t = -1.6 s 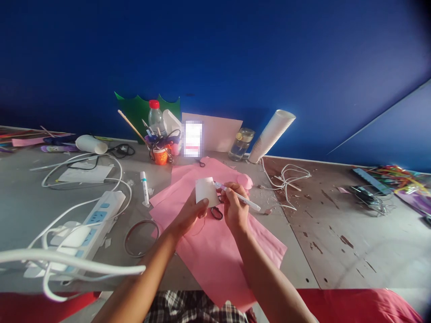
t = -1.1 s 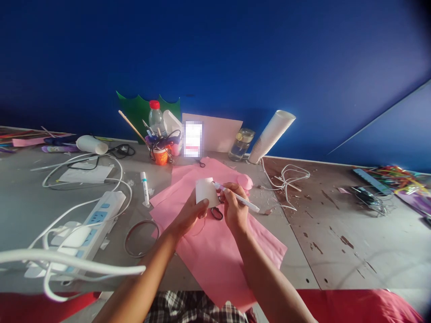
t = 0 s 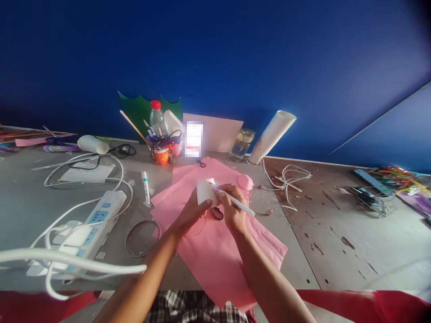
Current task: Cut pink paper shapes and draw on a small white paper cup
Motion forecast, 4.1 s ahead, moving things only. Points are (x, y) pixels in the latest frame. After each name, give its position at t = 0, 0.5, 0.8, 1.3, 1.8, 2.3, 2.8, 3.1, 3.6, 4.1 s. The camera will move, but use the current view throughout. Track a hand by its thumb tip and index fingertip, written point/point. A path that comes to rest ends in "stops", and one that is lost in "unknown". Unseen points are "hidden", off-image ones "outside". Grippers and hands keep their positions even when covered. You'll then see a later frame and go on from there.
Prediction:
white marker pen: (233, 200) (238, 198) (236, 198) (237, 198) (238, 198) (246, 194) (233, 198) (233, 200) (232, 201) (239, 198)
right hand: (222, 192)/(218, 191) (225, 190)/(222, 189) (224, 190)/(220, 190) (224, 189)/(221, 188) (225, 190)/(222, 188) (240, 182)/(233, 177) (222, 190)/(222, 182) (220, 191)/(220, 182) (221, 192)/(220, 183) (229, 189)/(221, 184)

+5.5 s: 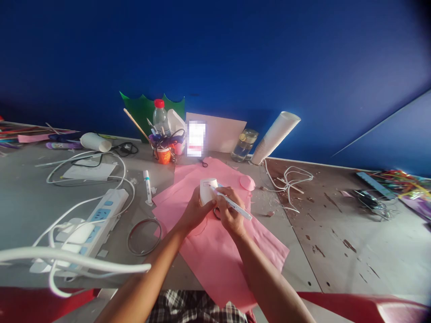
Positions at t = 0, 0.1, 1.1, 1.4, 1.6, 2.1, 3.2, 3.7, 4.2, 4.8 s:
right hand: (221, 196)/(216, 193) (220, 196)/(215, 193) (222, 194)/(217, 191) (221, 195)/(215, 192) (220, 195)/(215, 192) (223, 193)/(218, 191) (229, 191)/(221, 187) (228, 190)/(222, 187) (223, 193)/(220, 191) (224, 193)/(221, 190)

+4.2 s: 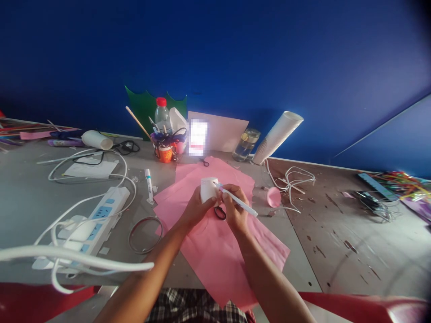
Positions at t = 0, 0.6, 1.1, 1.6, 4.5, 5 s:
white marker pen: (237, 200) (238, 200) (243, 200) (304, 200) (236, 203) (237, 204)
right hand: (225, 192)/(221, 191) (225, 192)/(223, 189) (234, 188)/(230, 177) (286, 183)/(295, 175) (225, 192)/(222, 190) (227, 192)/(223, 191)

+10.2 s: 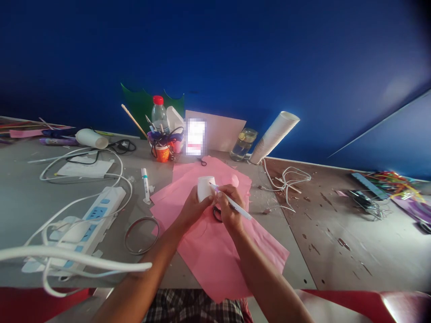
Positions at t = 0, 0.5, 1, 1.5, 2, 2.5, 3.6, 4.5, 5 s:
white marker pen: (232, 202) (231, 202) (235, 199) (239, 198) (235, 200) (236, 199) (242, 195) (225, 210) (236, 208)
left hand: (216, 194)/(210, 186) (216, 193)/(211, 187) (215, 194)/(209, 187) (216, 194)/(210, 186) (216, 195)/(211, 187) (216, 195)/(210, 186) (214, 194)/(211, 189) (203, 188)/(205, 196) (202, 189)/(204, 201)
right hand: (220, 193)/(218, 192) (220, 194)/(216, 192) (224, 190)/(221, 190) (228, 188)/(225, 189) (224, 191)/(221, 191) (225, 189)/(222, 189) (237, 183)/(232, 176) (211, 202)/(212, 192) (227, 201)/(228, 185)

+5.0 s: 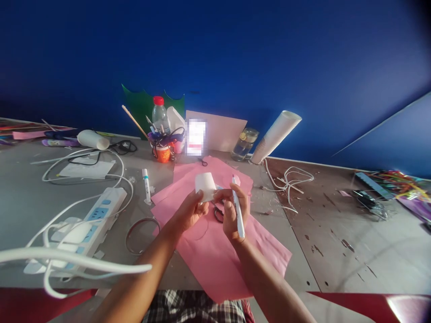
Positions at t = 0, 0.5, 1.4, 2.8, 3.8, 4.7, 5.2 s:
white marker pen: (238, 209) (236, 204) (238, 194) (236, 195) (235, 195) (233, 196) (236, 195)
right hand: (228, 202)/(229, 186) (230, 196)/(225, 189) (231, 190)/(224, 191) (225, 191)/(220, 196) (224, 192)/(217, 195) (222, 193)/(217, 198) (226, 192)/(220, 196)

